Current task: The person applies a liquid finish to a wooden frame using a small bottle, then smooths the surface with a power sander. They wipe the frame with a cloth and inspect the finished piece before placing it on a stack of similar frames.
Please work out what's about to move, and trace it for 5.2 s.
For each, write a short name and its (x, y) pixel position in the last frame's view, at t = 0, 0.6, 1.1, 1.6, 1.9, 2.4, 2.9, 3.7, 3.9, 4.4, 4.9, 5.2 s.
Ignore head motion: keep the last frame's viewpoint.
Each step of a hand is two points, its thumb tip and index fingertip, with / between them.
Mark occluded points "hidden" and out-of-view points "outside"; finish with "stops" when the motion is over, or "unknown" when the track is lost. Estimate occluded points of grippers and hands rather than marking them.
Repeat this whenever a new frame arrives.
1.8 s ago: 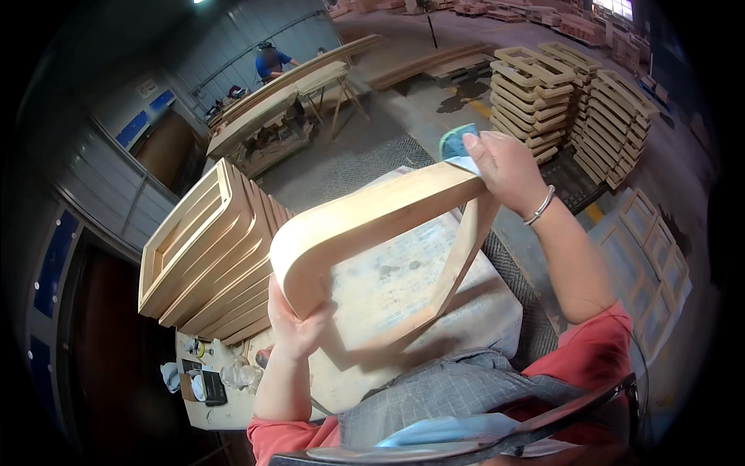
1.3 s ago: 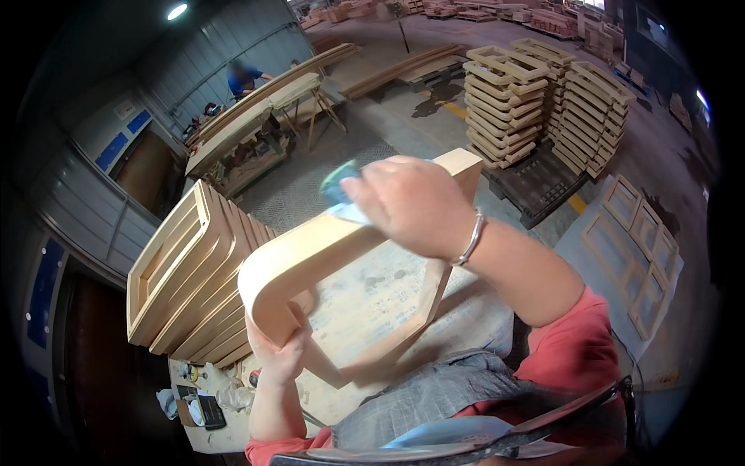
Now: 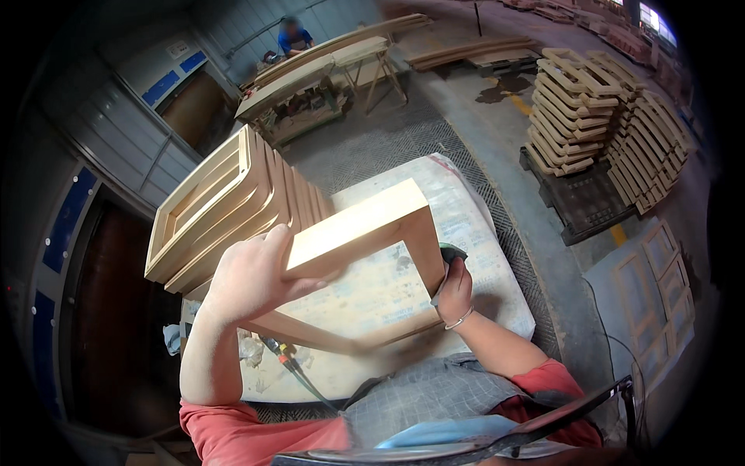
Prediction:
light wooden frame: (343, 262) (342, 261) (359, 278) (443, 278) (453, 282) (448, 266) (424, 278) (415, 283) (419, 274) (429, 280) (428, 279) (429, 286)
blue-green sanding pad with white sheet: (451, 256) (448, 281) (466, 208) (349, 302) (406, 274) (436, 260) (518, 186) (504, 190) (502, 172) (522, 242) (544, 272) (488, 306)
left hand: (320, 289)/(281, 251) (319, 286)/(273, 246) (277, 331)/(268, 310) (346, 329)/(335, 309) (350, 341)/(339, 327) (340, 335)/(335, 326) (342, 334)/(342, 323) (334, 335)/(332, 326) (341, 334)/(336, 318) (332, 338)/(327, 329) (343, 338)/(338, 329) (358, 341)/(339, 321)
right hand: (453, 253)/(435, 248) (453, 277)/(439, 279) (468, 212)/(473, 217) (326, 329)/(328, 306) (381, 295)/(393, 286) (402, 277)/(412, 270) (509, 188)/(518, 198) (506, 184)/(512, 195) (506, 166)/(512, 178) (537, 204)/(522, 201) (554, 264)/(545, 262) (493, 281)/(481, 283)

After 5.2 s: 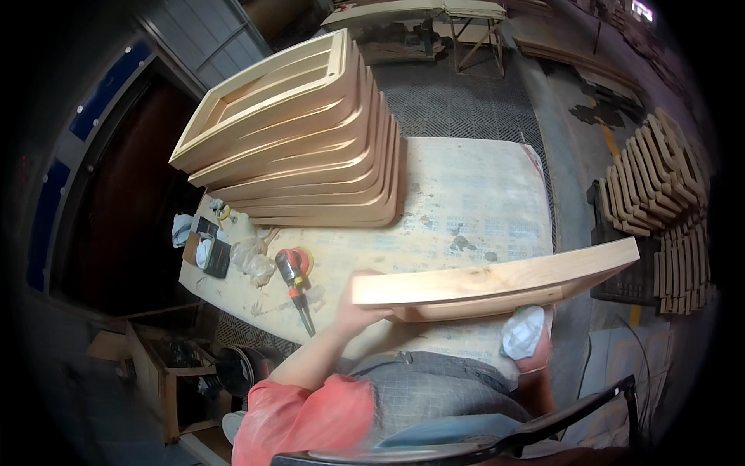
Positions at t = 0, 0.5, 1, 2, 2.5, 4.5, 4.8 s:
light wooden frame: (489, 289) (488, 311) (487, 330) (489, 267) (415, 252) (176, 85) (180, 65)
blue-green sanding pad with white sheet: (523, 332) (411, 266) (425, 261) hidden hidden (230, 252) (230, 252)
left hand: (390, 313)/(379, 282) (396, 300)/(399, 268) (423, 275)/(430, 262) (401, 312)/(396, 302) (307, 288)/(305, 271) (129, 135)/(129, 127) (146, 126)/(146, 120)
right hand: (538, 310)/(529, 307) (538, 320)/(513, 283) (551, 329)/(538, 315) (522, 316)/(510, 314) (527, 320)/(507, 305) (328, 78)/(375, 51) (334, 37)/(372, 19)

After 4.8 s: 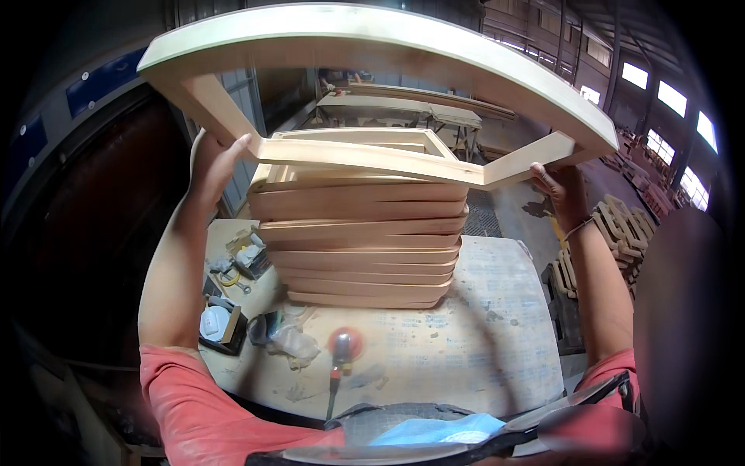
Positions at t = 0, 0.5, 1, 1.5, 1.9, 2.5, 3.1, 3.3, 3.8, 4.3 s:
light wooden frame: (378, 99) (379, 199) (382, 217) (380, 226) (386, 224) (391, 230) (409, 170) (436, 238) (504, 319) (468, 312)
left hand: (249, 136)/(239, 128) (236, 196)/(238, 184) (242, 191)/(264, 182) (244, 210)/(277, 211) (256, 220)/(273, 217) (277, 249)/(274, 238) (282, 170)/(272, 158) (362, 251)/(351, 205) (451, 319)/(472, 308) (434, 387)/(436, 399)
right hand: (532, 166)/(537, 159) (535, 194)/(534, 177) (523, 221)/(538, 192) (525, 243)/(537, 218) (535, 243)/(518, 235) (528, 247)/(514, 258) (574, 217)/(553, 210) (553, 303)/(540, 294) (591, 347)/(592, 308) (567, 314)/(572, 274)

